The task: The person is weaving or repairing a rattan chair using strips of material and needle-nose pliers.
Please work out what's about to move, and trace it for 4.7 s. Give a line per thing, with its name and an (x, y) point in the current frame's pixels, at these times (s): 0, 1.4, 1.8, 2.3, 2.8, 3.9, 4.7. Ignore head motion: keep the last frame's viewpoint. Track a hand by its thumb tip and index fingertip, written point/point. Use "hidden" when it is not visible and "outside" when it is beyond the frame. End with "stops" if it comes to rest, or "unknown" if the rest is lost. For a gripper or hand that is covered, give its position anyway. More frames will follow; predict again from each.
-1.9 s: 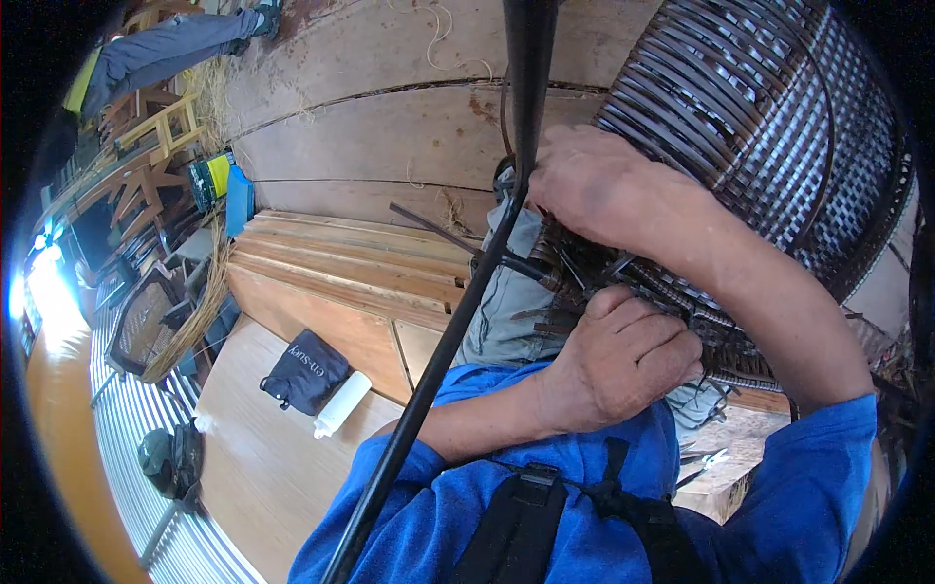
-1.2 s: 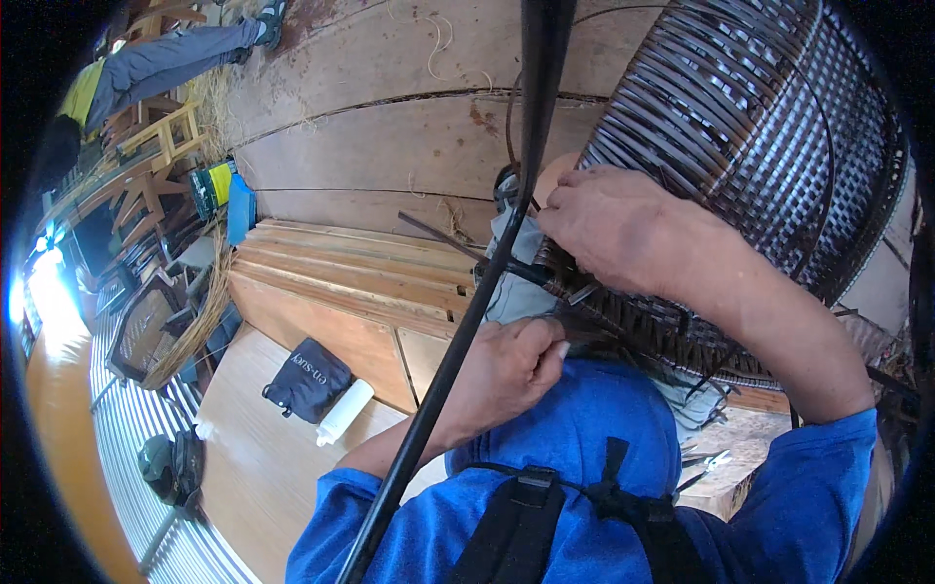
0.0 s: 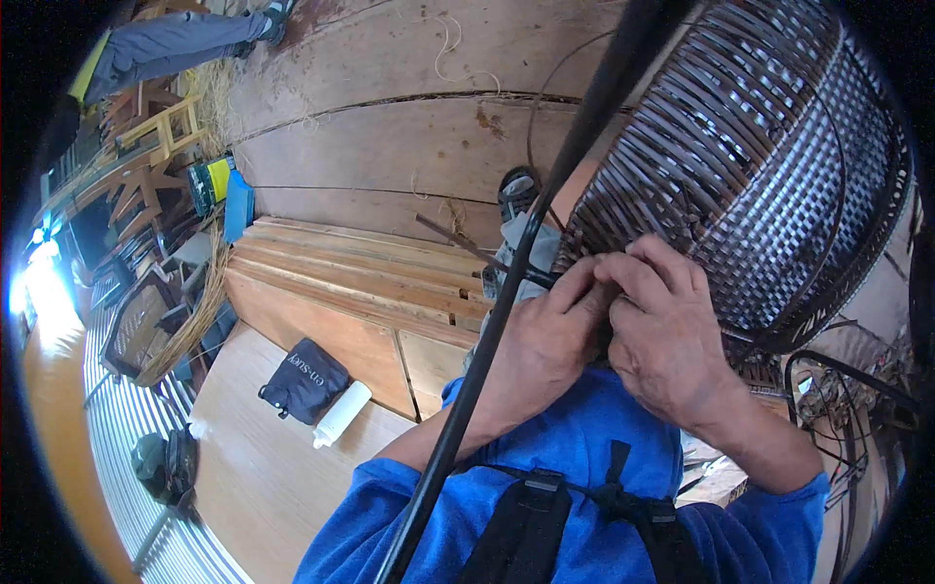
brown woven rattan chair with black metal frame: (716, 190) (723, 215) (717, 205) (714, 202) (719, 215) (712, 210) (721, 200)
short brown rattan strip: hidden (555, 314) hidden hidden hidden (562, 294) (540, 294)
left hand: (588, 325)/(607, 278) (489, 331)/(499, 324) (545, 230)/(528, 250) (571, 225)/(546, 244) (515, 296)/(500, 297) (572, 353)/(563, 358) (516, 336)/(515, 283)
right hand: (618, 338)/(617, 315) (580, 345)/(586, 310) (603, 296)/(600, 283) (609, 282)/(590, 294) (584, 341)/(590, 337) (630, 341)/(634, 314) (570, 283)/(563, 278)

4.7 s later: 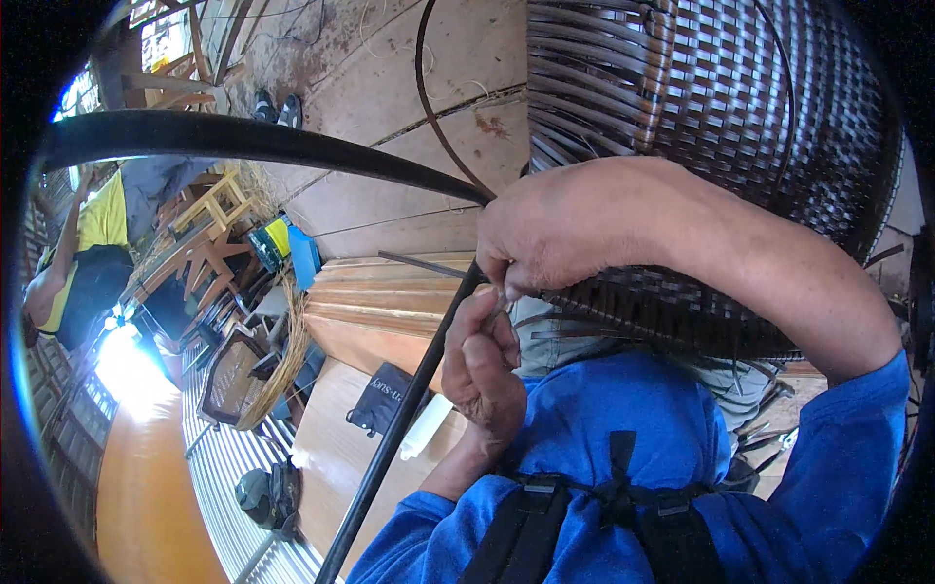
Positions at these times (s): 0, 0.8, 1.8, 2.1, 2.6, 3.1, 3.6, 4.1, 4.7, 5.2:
brown woven rattan chair with black metal frame: (679, 139) (680, 132) (682, 132) (682, 134) (680, 139) (676, 127) (683, 129) (683, 134) (679, 135) (673, 176)
short brown rattan strip: (500, 299) hidden hidden hidden hidden hidden hidden hidden (538, 322) (530, 277)
left hand: (468, 344)/(476, 294) (483, 391)/(525, 369) (545, 342)/(541, 339) (543, 339)/(540, 336) (541, 336)/(537, 331) (516, 305)/(493, 263) (513, 292)/(499, 257) (506, 285)/(507, 264) (532, 374)/(537, 364) (550, 337)/(557, 310)
right hand: (521, 283)/(525, 277) (538, 234)/(536, 234) (543, 230)/(537, 225) (537, 227)/(532, 221) (531, 242)/(531, 232) (533, 222)/(531, 216) (529, 248)/(535, 246) (523, 248)/(525, 238) (517, 246)/(498, 237) (632, 328)/(644, 294)

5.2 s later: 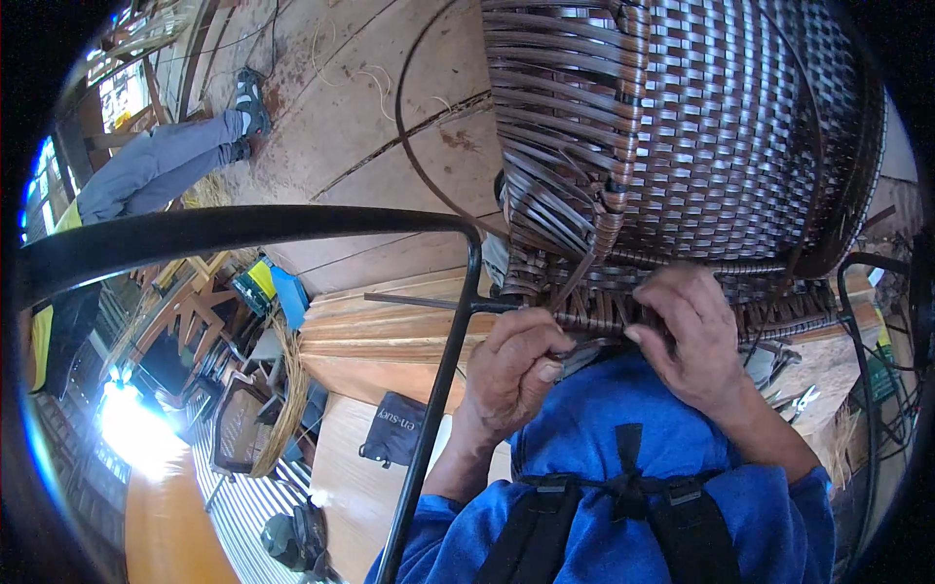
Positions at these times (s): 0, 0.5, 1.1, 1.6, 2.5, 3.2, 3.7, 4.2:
brown woven rattan chair with black metal frame: (657, 175) (652, 184) (662, 168) (648, 175) (668, 159) (688, 167) (696, 170) (697, 186)
long brown rattan strip: (399, 102) (399, 102) (399, 102) (399, 102) (747, 339) (779, 350) (751, 269) (763, 282)
short brown rattan strip: (526, 307) (514, 308) (508, 325) (510, 344) (510, 344) (510, 344) hidden hidden
left hand: (553, 359)/(557, 330) (534, 360)/(525, 366) (529, 379)/(526, 372) (362, 406)/(382, 395) (485, 229)/(502, 234) (426, 351)/(437, 354) (579, 381)/(574, 369) (585, 372)/(580, 359)
right hand: (634, 334)/(642, 299) (629, 323)/(611, 277) (635, 326)/(617, 276) (634, 340)/(620, 298) (695, 268)/(636, 273) (674, 285)/(661, 267) (598, 254)/(581, 234) (628, 256)/(591, 236)

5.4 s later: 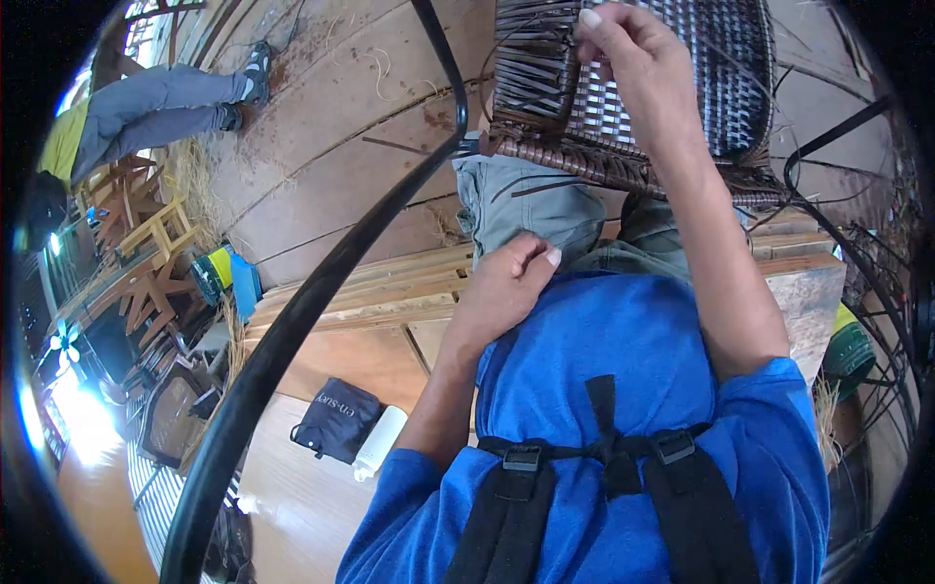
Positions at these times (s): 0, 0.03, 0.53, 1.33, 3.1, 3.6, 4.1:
brown woven rattan chair with black metal frame: (614, 102) (614, 102) (614, 102) (634, 72) (630, 83) stops
small knife with dark handle: hidden hidden hidden hidden (517, 292) (603, 286) (568, 263)
long brown rattan strip: (723, 61) (726, 63) (759, 95) (731, 121) hidden (626, 230) (626, 215)
left hand: (553, 258)/(548, 258) (552, 258)/(548, 258) (530, 220)/(524, 210) (564, 136)/(537, 114) (521, 317)/(489, 302) (589, 281)/(597, 241) (580, 254)/(564, 255)
right hand: (583, 17)/(578, 27) (581, 22)/(579, 38) (624, 135)/(589, 157) (623, 147)/(618, 162) unknown

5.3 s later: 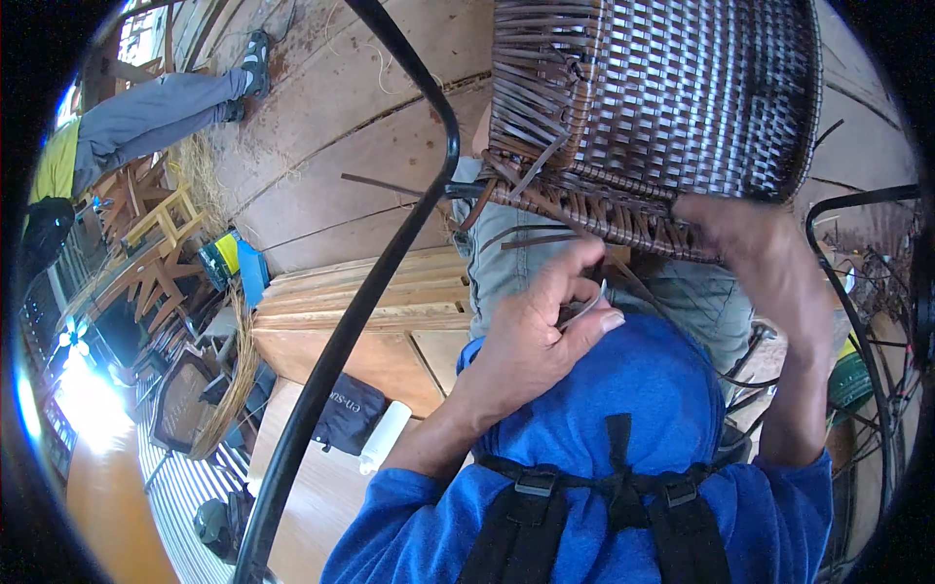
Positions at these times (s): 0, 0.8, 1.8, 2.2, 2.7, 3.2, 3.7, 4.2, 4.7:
brown woven rattan chair with black metal frame: (636, 124) (626, 156) (631, 162) (628, 161) (630, 158) (636, 166) (640, 112) (652, 115) (647, 95)
small knife with dark handle: (581, 308) (529, 235) (516, 201) (515, 201) (518, 204) (525, 201) (530, 181) (529, 175) (527, 191)
long brown rattan strip: (650, 299) (639, 294) (654, 259) (649, 252) (650, 249) (655, 259) (646, 267) (641, 278) (634, 284)
short brown rattan strip: (476, 207) (476, 207) (448, 224) (453, 224) (453, 226) (458, 226) (447, 170) (464, 126) (457, 135)
left hand: (606, 314)/(597, 256) (532, 248)/(507, 186) (526, 203)/(496, 162) (527, 202)/(496, 162) (528, 201)/(495, 155) (531, 202)/(494, 152) (532, 198)/(505, 202) (536, 196)/(517, 214) (535, 205)/(507, 205)
right hand: (718, 238)/(689, 213) (652, 128)/(631, 118) (596, 115)/(575, 110) (596, 120)/(593, 116) (595, 121)/(579, 120) (600, 119)/(597, 115) (596, 145)/(594, 138) (578, 143)/(563, 137) (604, 148)/(596, 149)

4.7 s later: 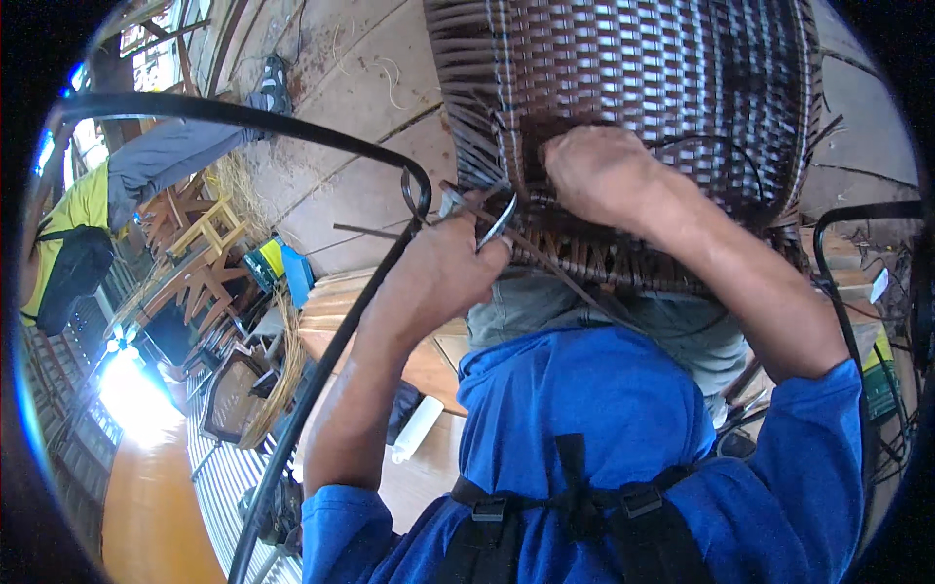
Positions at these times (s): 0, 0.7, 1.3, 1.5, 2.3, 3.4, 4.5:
brown woven rattan chair with black metal frame: (614, 109) (608, 107) (609, 134) (609, 134) (609, 134) (583, 150) (605, 181)
small knife with dark handle: (495, 226) (502, 245) (503, 307) (527, 336) (531, 327) (480, 247) (476, 221)
long brown rattan strip: (606, 310) (591, 308) (564, 316) (569, 307) (568, 307) (623, 301) (624, 271)
short brown rattan strip: (409, 197) (411, 212) (420, 255) (420, 255) (420, 255) (408, 249) (398, 247)
left hand: (497, 243)/(483, 238) (504, 252)/(469, 218) (526, 307)/(527, 255) (562, 335)/(579, 299) (562, 336)/(558, 317) (487, 255)/(472, 237) (483, 230)/(466, 222)
right hand: (571, 174)/(569, 172) (562, 178)/(556, 178) (666, 246)/(672, 247) (630, 301)/(639, 303) (606, 302)/(617, 297) (607, 173)/(606, 166) (584, 137)/(561, 136)

